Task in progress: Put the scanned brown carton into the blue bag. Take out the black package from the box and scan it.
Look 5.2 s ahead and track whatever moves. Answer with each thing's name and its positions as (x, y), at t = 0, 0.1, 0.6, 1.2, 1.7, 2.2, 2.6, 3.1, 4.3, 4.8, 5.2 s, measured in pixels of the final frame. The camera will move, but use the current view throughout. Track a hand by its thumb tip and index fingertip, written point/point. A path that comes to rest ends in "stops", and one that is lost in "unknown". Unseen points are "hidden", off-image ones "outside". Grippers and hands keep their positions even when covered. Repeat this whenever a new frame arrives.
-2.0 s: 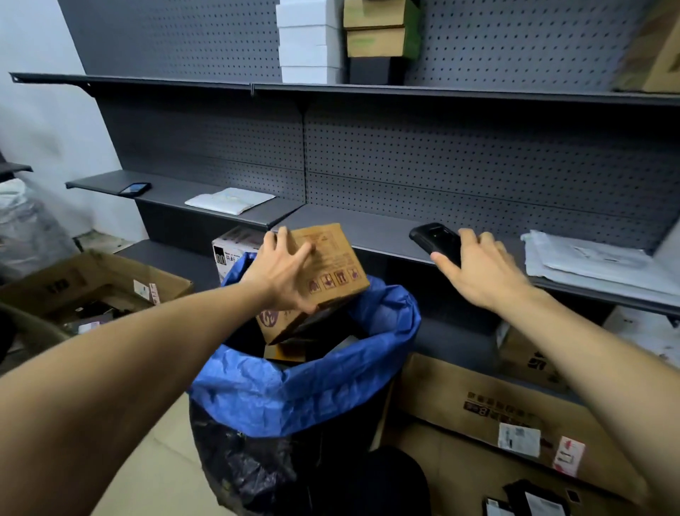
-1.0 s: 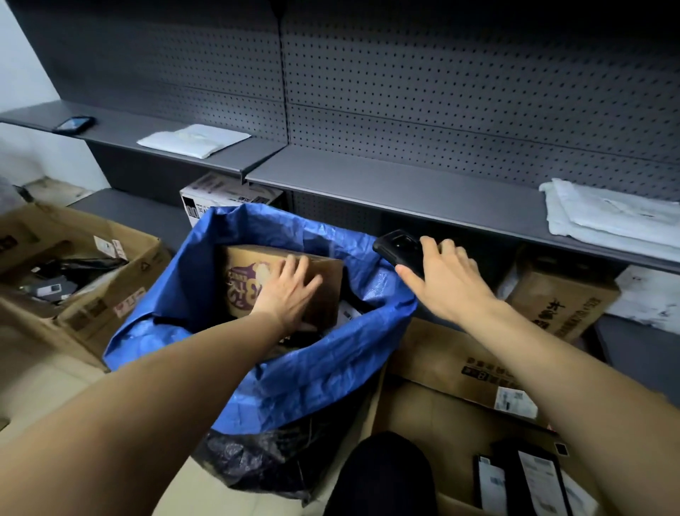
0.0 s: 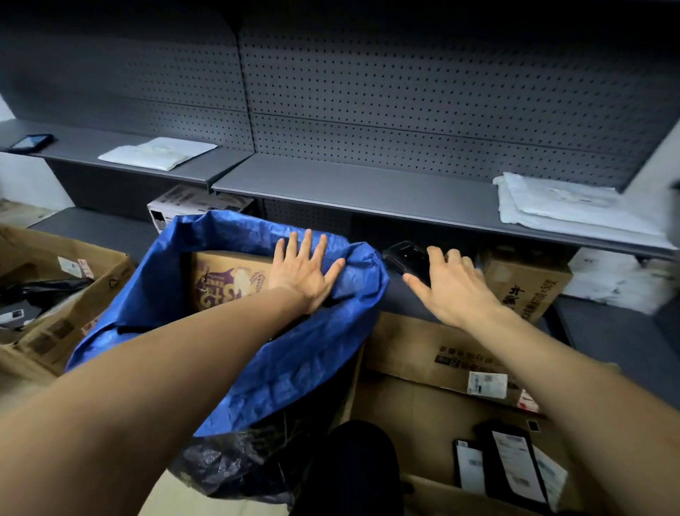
black handheld scanner: (411, 263) (439, 266) (611, 326) (632, 414) (615, 445) (611, 452) (608, 451) (604, 447) outside (671, 340) (622, 339)
black plastic package with label: (514, 464) (514, 464) (514, 464) (514, 464) (514, 464) (514, 464) (525, 477) (511, 473) (543, 365) (511, 296) (486, 264)
left hand: (339, 261)/(322, 233) (361, 263)/(345, 233) (501, 316)/(481, 283) (551, 402)/(538, 370) (541, 434)/(534, 412) (503, 458)/(549, 437) (499, 459)/(543, 455) (491, 450)/(523, 442) (520, 389)/(523, 330) (485, 323)/(494, 258) (455, 276)/(472, 228)
right hand: (407, 274)/(435, 256) (434, 277)/(462, 260) (608, 336)/(638, 328) (633, 421)/(657, 416) (615, 452)/(637, 443) (609, 455)/(629, 450) (606, 456)/(623, 447) (601, 451)/(618, 443) outside (675, 345)/outside (638, 337)/(628, 357)

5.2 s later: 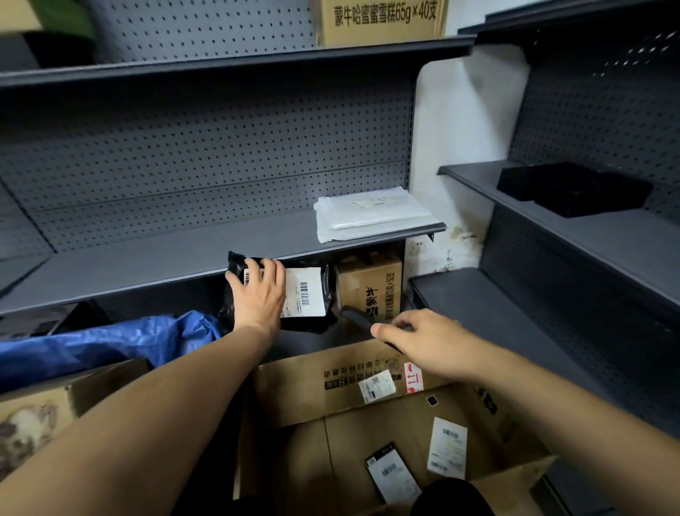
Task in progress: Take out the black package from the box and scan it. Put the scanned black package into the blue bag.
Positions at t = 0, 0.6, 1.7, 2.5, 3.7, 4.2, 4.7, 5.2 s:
black handheld scanner: (372, 325) (378, 329) (345, 249) (141, 280) (124, 322) (222, 312) (349, 321) (429, 342)
black plastic package with label: (289, 294) (280, 289) (165, 273) outside hidden hidden hidden hidden
left hand: (270, 315)/(267, 265) (259, 314)/(253, 264) (181, 318)/(133, 261) outside outside (116, 371)/(112, 350) (282, 353)/(274, 330) (372, 379)/(364, 359)
right hand: (371, 322)/(388, 335) (377, 326)/(397, 347) (341, 264)/(374, 246) (130, 298)/(180, 270) (113, 340)/(163, 313) (214, 325)/(253, 307) (347, 330)/(374, 315) (429, 350)/(448, 334)

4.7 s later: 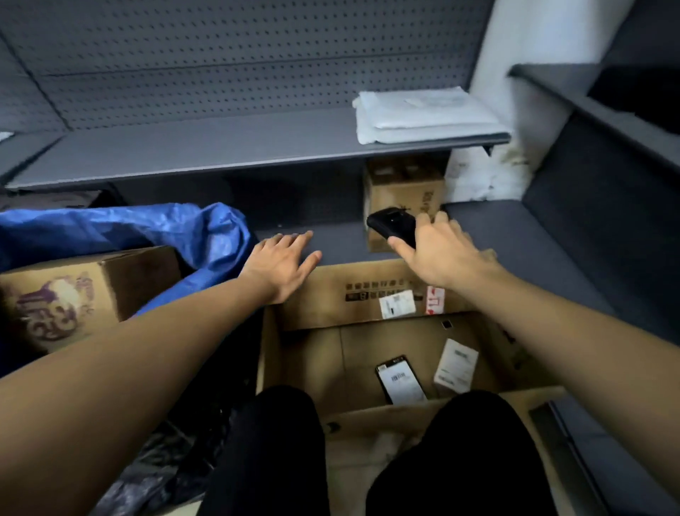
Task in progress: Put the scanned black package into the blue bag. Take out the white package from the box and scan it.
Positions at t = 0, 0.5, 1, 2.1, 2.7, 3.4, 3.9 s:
black handheld scanner: (395, 227) (474, 263) (470, 301) (464, 314) (461, 315) (459, 315) (473, 294)
flat white package with black edge: (401, 383) (401, 383) (401, 383) (402, 387) (415, 373) (412, 367) (407, 340)
left hand: (317, 253)/(308, 230) (404, 293)/(396, 274) (418, 328)/(413, 308) (414, 399)/(389, 404) (438, 392)/(395, 359) (430, 393)/(394, 354) (423, 368)/(388, 327)
right hand: (394, 235)/(424, 224) (473, 270)/(495, 258) (471, 308)/(488, 295) (462, 322)/(475, 312) (460, 321)/(474, 313) (459, 323)/(473, 313) (471, 302)/(488, 291)

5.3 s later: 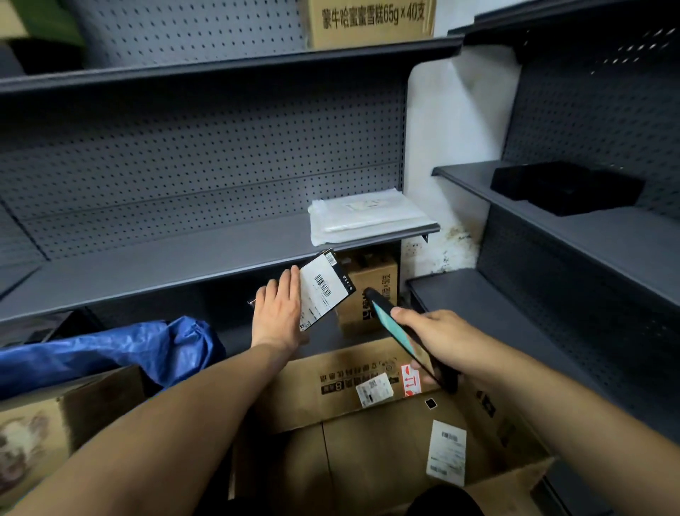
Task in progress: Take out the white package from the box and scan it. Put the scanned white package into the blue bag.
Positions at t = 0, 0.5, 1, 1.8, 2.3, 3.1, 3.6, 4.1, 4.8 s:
black handheld scanner: (409, 338) (399, 354) (395, 346) (278, 273) (158, 292) (149, 323) (160, 325) (260, 302) (449, 309)
flat white package with black edge: (317, 289) (306, 283) (297, 281) (158, 279) (43, 350) (111, 384) hidden hidden hidden
left hand: (309, 340)/(291, 268) (294, 337)/(278, 261) (293, 335)/(267, 261) (181, 322)/(119, 280) (57, 409)/outside (112, 429)/(70, 360) (110, 384)/(78, 347) (193, 343)/(178, 317) (377, 348)/(365, 323)
right hand: (390, 307)/(400, 340) (377, 321)/(389, 349) (371, 308)/(391, 345) (267, 291)/(310, 266) (142, 314)/(196, 281) (138, 345)/(183, 311) (149, 346)/(193, 314) (250, 318)/(286, 292) (442, 320)/(470, 307)

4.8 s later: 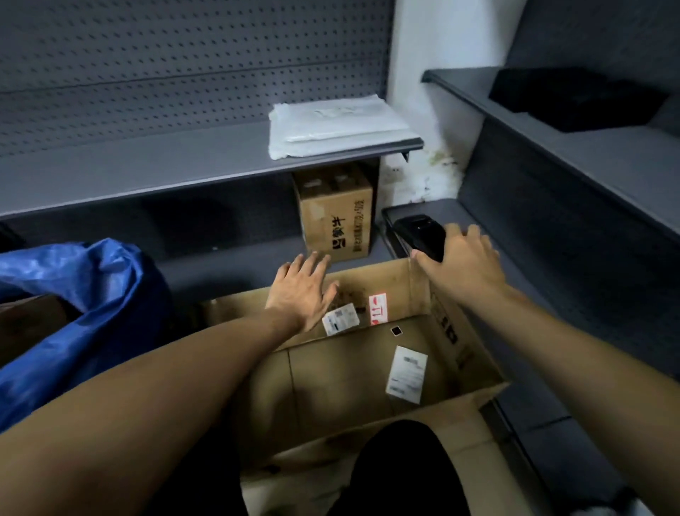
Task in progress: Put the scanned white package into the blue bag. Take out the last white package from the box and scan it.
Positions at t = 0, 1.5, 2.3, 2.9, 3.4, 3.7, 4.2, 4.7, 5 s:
black handheld scanner: (423, 237) (439, 318) (429, 317) (434, 323) (428, 320) (432, 306) (441, 282) (418, 260) (377, 275)
flat white package with barcodes: (407, 375) (407, 375) (407, 371) (411, 371) (403, 363) (392, 344) (366, 299) (318, 258) (266, 228)
left hand: (337, 279)/(326, 252) (408, 384)/(381, 362) (401, 405)/(406, 382) (400, 398)/(391, 351) (393, 385)/(382, 348) (382, 368)/(368, 327) (352, 330)/(336, 279) (302, 296)/(284, 230) (246, 269)/(225, 200)
right hand: (414, 249)/(448, 235) (429, 323)/(447, 312) (420, 321)/(433, 313) (425, 327)/(440, 319) (419, 325)/(433, 315) (423, 309)/(441, 301) (428, 286)/(449, 278) (410, 253)/(419, 273) (351, 241)/(364, 277)

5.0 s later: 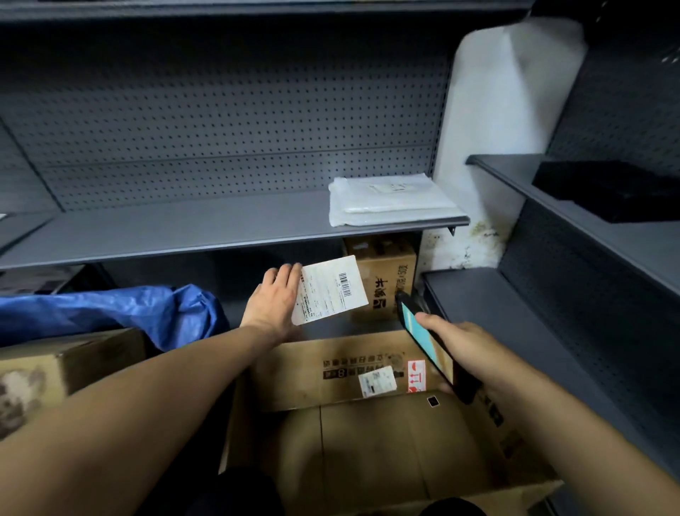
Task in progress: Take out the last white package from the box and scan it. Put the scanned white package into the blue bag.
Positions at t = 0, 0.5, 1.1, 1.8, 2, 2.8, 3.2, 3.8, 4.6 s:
black handheld scanner: (433, 347) (390, 344) (370, 268) (239, 242) (176, 242) (63, 266) (63, 270) (59, 273) (187, 209)
flat white package with barcodes: (327, 289) (277, 269) (244, 258) (70, 288) outside outside outside stops
left hand: (305, 324)/(296, 262) (251, 314)/(243, 245) (229, 313)/(206, 250) (57, 348)/(34, 266) outside outside outside outside (123, 254)/(120, 223)
right hand: (412, 314)/(420, 347) (361, 312)/(375, 339) (356, 277)/(402, 260) (216, 255)/(275, 236) (152, 257)/(218, 233) (29, 281)/(112, 255) (30, 284)/(111, 257) (26, 287)/(107, 257) (160, 216)/(222, 212)

